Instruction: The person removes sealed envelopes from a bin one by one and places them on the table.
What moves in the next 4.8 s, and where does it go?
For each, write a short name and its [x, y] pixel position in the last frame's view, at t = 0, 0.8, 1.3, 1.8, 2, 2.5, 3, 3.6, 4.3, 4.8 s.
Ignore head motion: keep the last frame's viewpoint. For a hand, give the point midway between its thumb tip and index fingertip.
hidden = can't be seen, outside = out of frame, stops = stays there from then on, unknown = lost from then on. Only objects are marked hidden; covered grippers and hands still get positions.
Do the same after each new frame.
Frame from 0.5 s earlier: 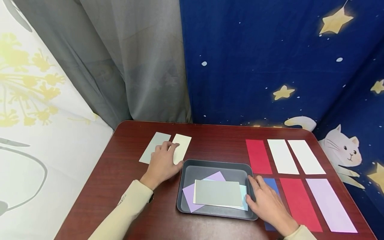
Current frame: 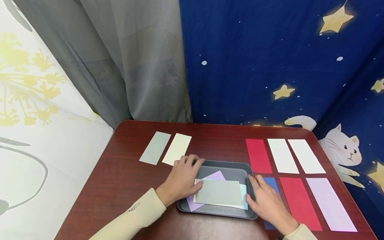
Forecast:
grey-green envelope: [218, 193] [218, 193] [218, 192] [217, 188] [216, 186] [213, 179] [208, 172] [194, 155] [168, 148] [154, 145]
left hand: [200, 171] [206, 193] [206, 192] [204, 189] [203, 186] [199, 180] [194, 173] [180, 161] [156, 155] [141, 153]

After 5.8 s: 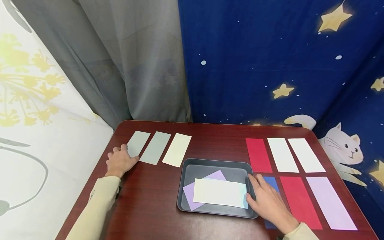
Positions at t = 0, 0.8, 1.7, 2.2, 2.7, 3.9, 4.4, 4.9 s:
cream envelope: [218, 193] [218, 193] [218, 193] [217, 192] [217, 193] [195, 175] [182, 177] [168, 182]
left hand: [127, 152] [175, 159] [205, 192] [205, 195] [205, 193] [186, 181] [173, 184] [164, 187]

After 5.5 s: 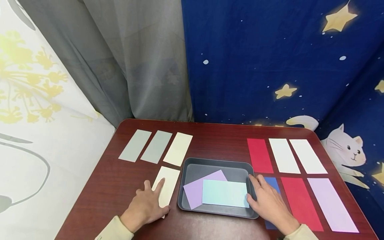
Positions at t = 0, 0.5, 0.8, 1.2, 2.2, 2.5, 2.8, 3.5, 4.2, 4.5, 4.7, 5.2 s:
light blue envelope: [225, 193] [225, 193] [225, 193] [225, 193] [225, 193] [225, 193] [226, 193] [223, 193] [220, 187] [218, 185] [217, 184] [213, 182]
left hand: [163, 194] [163, 193] [166, 180] [179, 174] [214, 198] [214, 199] [213, 196] [212, 195] [210, 189] [208, 187] [206, 186] [202, 184]

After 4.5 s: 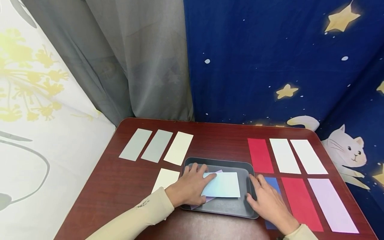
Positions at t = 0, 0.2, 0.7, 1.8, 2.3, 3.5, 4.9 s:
light blue envelope: [218, 185] [217, 184] [213, 182] [205, 180] [198, 179] [172, 183] [136, 188]
left hand: [208, 187] [207, 186] [202, 184] [194, 181] [187, 182] [160, 188] [132, 191]

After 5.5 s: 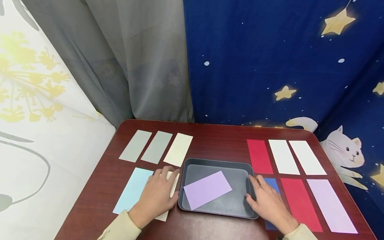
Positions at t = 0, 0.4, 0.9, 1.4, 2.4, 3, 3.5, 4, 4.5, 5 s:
purple envelope: [208, 190] [208, 190] [209, 190] [209, 189] [213, 183] [209, 182] [207, 183] [205, 182] [203, 182] [199, 180]
left hand: [174, 181] [200, 189] [205, 192] [203, 191] [204, 186] [200, 186] [198, 186] [196, 186] [194, 186] [189, 185]

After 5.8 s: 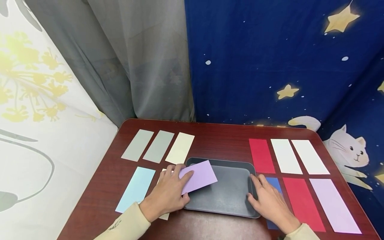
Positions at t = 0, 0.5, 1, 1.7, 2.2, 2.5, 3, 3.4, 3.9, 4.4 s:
purple envelope: [195, 177] [195, 178] [194, 178] [191, 178] [188, 177] [187, 177] [186, 177] [184, 178] stops
left hand: [185, 183] [185, 183] [183, 183] [181, 183] [177, 183] [177, 183] [176, 183] stops

